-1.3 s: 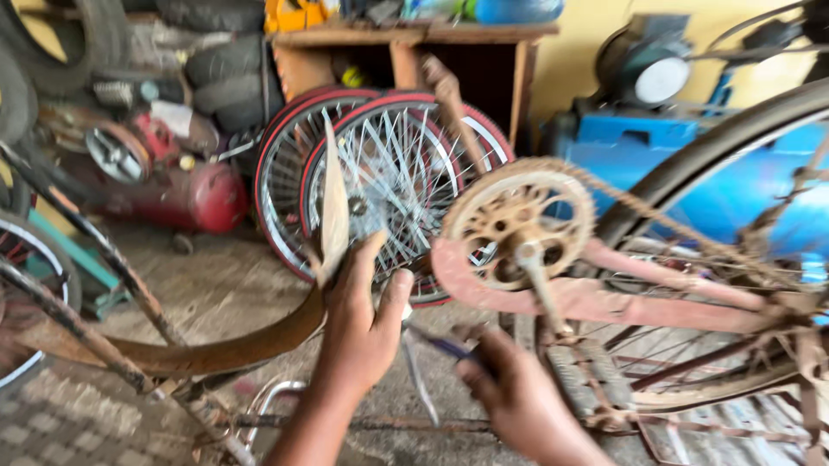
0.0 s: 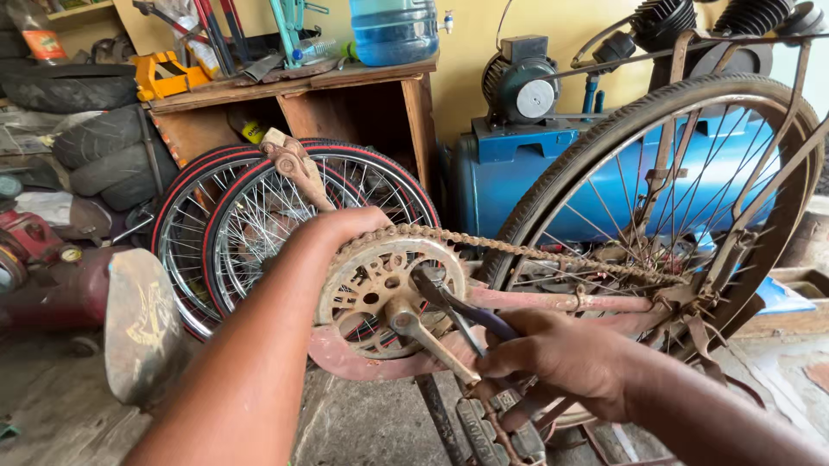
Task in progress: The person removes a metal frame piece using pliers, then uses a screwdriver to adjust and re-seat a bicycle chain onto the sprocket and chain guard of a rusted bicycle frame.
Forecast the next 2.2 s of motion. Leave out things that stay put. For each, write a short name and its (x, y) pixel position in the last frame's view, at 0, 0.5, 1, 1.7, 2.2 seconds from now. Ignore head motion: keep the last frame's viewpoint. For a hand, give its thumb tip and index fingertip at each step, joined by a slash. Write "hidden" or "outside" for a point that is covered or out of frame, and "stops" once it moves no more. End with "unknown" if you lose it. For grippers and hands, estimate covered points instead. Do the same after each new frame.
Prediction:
right hand: (476, 361)/(473, 358) (483, 355)/(469, 346) (485, 298)/(444, 330) (491, 311)/(442, 336) (494, 292)/(452, 336)

